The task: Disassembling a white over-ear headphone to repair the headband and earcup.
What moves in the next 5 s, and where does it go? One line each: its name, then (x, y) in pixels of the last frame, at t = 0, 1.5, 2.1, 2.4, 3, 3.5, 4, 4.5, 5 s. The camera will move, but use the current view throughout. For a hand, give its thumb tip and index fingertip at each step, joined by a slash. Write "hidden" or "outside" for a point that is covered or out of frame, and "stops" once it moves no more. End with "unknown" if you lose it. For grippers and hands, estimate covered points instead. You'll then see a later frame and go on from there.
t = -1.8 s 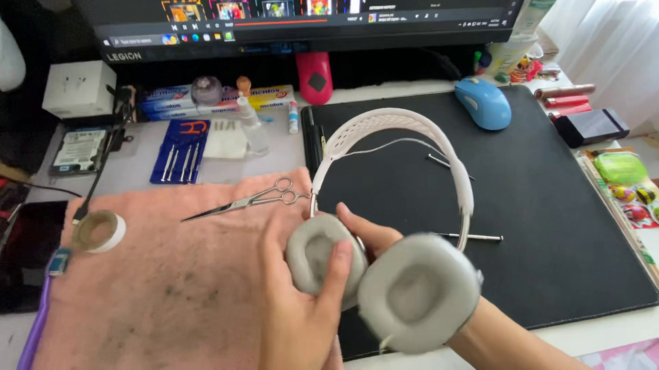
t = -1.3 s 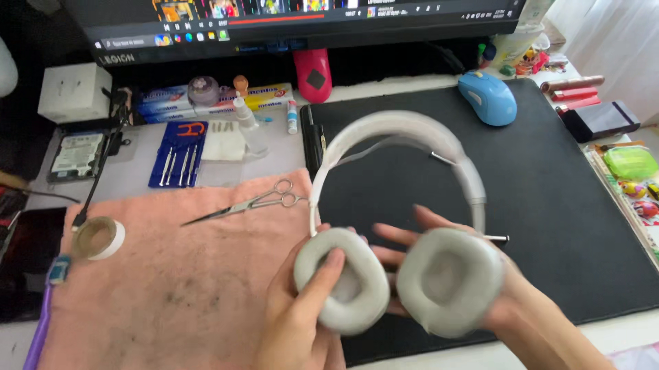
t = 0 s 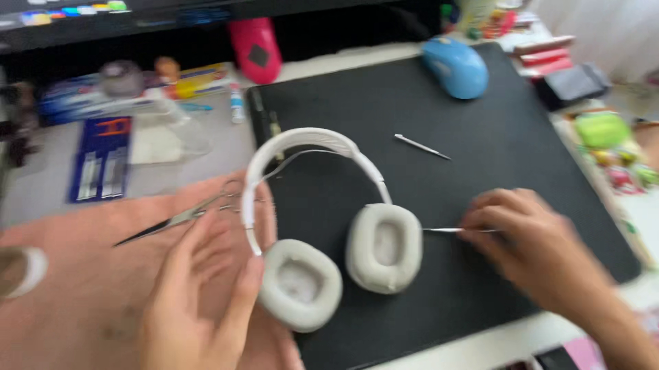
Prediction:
white over-ear headphones: (309, 138) (310, 134) (321, 131) (331, 131) (334, 126) stops
thicker silver precision screwdriver: (453, 230) (292, 163) (293, 167) (302, 162) (302, 160) (301, 161) (290, 162) (288, 162) (292, 166)
grey ear cushion: (300, 285) (296, 280) (300, 280) (304, 279) stops
left hand: (257, 261)/(215, 213) (259, 190)/(262, 175) (260, 189)/(268, 174) (269, 188)/(276, 165) (270, 185)/(278, 161) (268, 186)/(276, 160) (267, 186)/(273, 158) (267, 185)/(275, 156) (271, 190)/(276, 159)
right hand: (472, 235)/(470, 228) (301, 188)/(299, 196) (303, 194)/(314, 199) (309, 189)/(330, 193) (302, 181)/(308, 190) (295, 190)/(307, 186) (297, 189)/(302, 198) (298, 174)/(305, 204) (296, 191)/(307, 194)

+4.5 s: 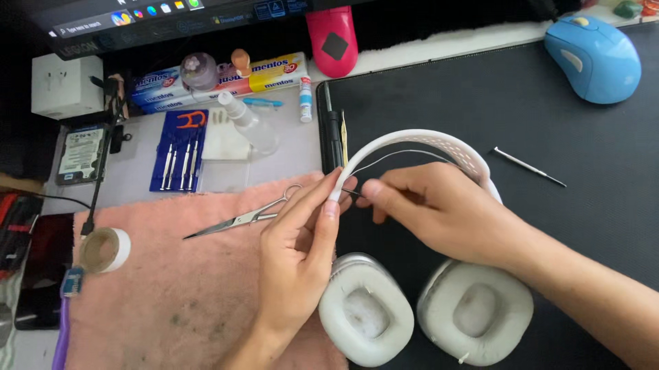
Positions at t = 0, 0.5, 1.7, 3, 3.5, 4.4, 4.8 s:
white over-ear headphones: (420, 137) (420, 141) (421, 144) (396, 151) (390, 152) (389, 152) (384, 151)
thicker silver precision screwdriver: (359, 195) (364, 197) (379, 188) (372, 210) (381, 214) (390, 212) (384, 204)
grey ear cushion: (366, 312) (365, 313) (371, 311) (367, 310) (365, 310) (367, 314) (376, 325)
left hand: (332, 205)/(343, 171) (335, 209)/(343, 173) (337, 209)/(349, 177) (333, 211)/(337, 173) (331, 210)/(327, 164) (334, 228)/(354, 200) (342, 244)/(352, 213)
right hand: (367, 190)/(371, 222) (362, 208)/(374, 211) (357, 196)/(360, 204) (352, 213)/(344, 207) (355, 201)/(343, 192) (352, 204)/(345, 190) (345, 220)/(350, 200)

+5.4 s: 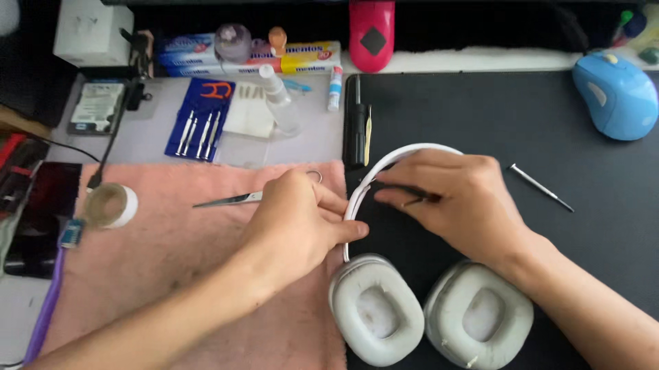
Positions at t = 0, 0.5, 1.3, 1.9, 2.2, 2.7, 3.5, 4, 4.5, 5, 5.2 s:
white over-ear headphones: (424, 147) (447, 148) (461, 151) (450, 144) (451, 147) (432, 152) (429, 159) (471, 193) (476, 194) (492, 202) (495, 193)
thicker silver precision screwdriver: (417, 200) (416, 207) (419, 205) (443, 206) (446, 205) (441, 222) outside outside outside outside outside
small white plastic headband cover: (357, 206) (371, 198) (382, 212) (403, 216) (393, 228) stops
grey ear cushion: (378, 312) (380, 313) (374, 311) (372, 308) (374, 316) (375, 319) (384, 324) (354, 357) (348, 365) outside (326, 342)
left hand: (367, 234)/(363, 226) (369, 208)/(376, 209) (379, 204)/(389, 210) (358, 187)/(382, 187) (357, 190)/(382, 187) (364, 238)/(349, 169) (365, 366)/(380, 257) outside/(404, 281) outside/(396, 332) outside/(373, 306) outside/(351, 273)
right hand: (377, 198)/(374, 183) (374, 204)/(387, 191) (408, 197)/(408, 202) (409, 210)/(414, 208) (419, 211)/(418, 208) (429, 250)/(424, 229) outside outside/(386, 279) outside/(372, 278) outside/(389, 336) (602, 323)/(564, 298)

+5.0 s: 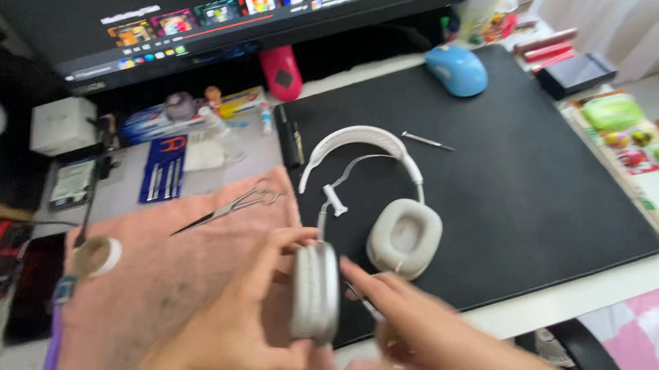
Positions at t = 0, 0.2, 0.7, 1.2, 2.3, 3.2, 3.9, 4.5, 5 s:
thicker silver precision screwdriver: (366, 302) (398, 261) (462, 181) stops
thin silver precision screwdriver: (427, 142) (427, 142) (416, 135) (379, 209) (363, 236) (372, 236) (436, 196) (552, 133) (531, 163)
grey ear cushion: (306, 292) (292, 272) (307, 248) (314, 259) (313, 263) (340, 260) (296, 244) (441, 126) (425, 128)
left hand: (315, 349)/(317, 235) (300, 318)/(300, 224) (333, 289)/(291, 203) (336, 298)/(292, 210) (358, 308)/(324, 218) (386, 306)/(345, 231) (351, 290)/(310, 192) (461, 162)/(436, 103) (362, 316)/(348, 204)
right hand: (356, 345)/(342, 263) (466, 199)/(443, 194) (424, 138)/(427, 133) (356, 229)/(347, 218) (346, 243)/(345, 246) (364, 241)/(359, 250) (420, 197)/(407, 187) (545, 142)/(522, 122) (532, 120)/(502, 134)

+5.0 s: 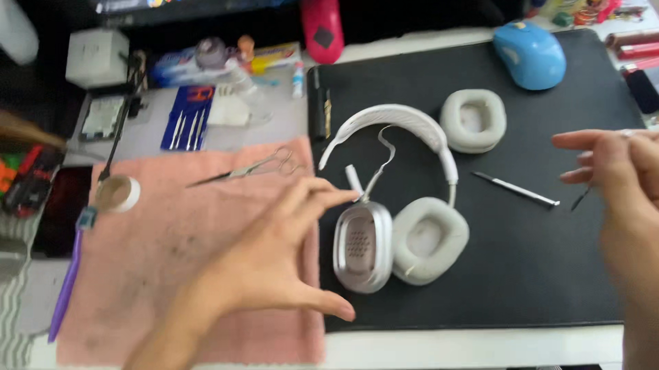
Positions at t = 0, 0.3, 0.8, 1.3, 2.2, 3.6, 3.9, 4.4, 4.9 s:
white over-ear headphones: (391, 115) (378, 119) (381, 117) (385, 117) stops
thin silver precision screwdriver: (592, 185) (510, 172) (489, 176) (508, 187) (337, 211) (350, 210) (329, 217) (325, 223) (327, 216)
left hand: (353, 316)/(362, 194) (350, 304)/(348, 200) (340, 300)/(321, 208) (344, 298)/(321, 202) (340, 295)/(320, 209) (342, 296)/(310, 195) stops
right hand: (611, 134)/(565, 144) (523, 155)/(503, 158) (495, 191)/(495, 185) (515, 198)/(517, 183) (331, 212)/(336, 206) (325, 212)/(325, 195) (331, 209)/(309, 191) (321, 212)/(318, 192) (330, 206)/(315, 174)

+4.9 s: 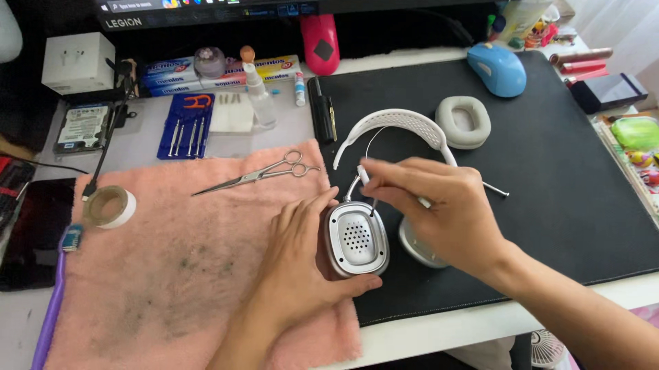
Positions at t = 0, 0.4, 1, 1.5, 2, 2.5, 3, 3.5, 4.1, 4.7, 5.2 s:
white over-ear headphones: (396, 118) (396, 119) (392, 120) (393, 123) (390, 126) (392, 126) (390, 125) (384, 129) (382, 131) (398, 134) (401, 131)
thin silver precision screwdriver: (375, 203) (349, 206) (329, 212) (331, 213) (329, 221) (334, 220) (332, 220) (342, 249) (358, 253) (374, 257) (368, 251)
left hand: (375, 285)/(335, 191) (376, 286)/(335, 192) (376, 286)/(329, 186) (374, 287)/(320, 183) (374, 287)/(326, 188) (377, 289)/(321, 184) (375, 287)/(343, 208) (374, 283)/(345, 209) (370, 282)/(343, 210) (371, 287)/(351, 218) (374, 290)/(352, 214)
right hand: (375, 194)/(363, 164) (354, 199)/(344, 177) (327, 209)/(329, 197) (335, 197)/(319, 180) (323, 208)/(319, 187) (329, 199)/(321, 173) (328, 201)/(324, 178) (346, 237)/(341, 224) (337, 258)/(329, 242) (341, 258)/(315, 253) (341, 261)/(316, 224)

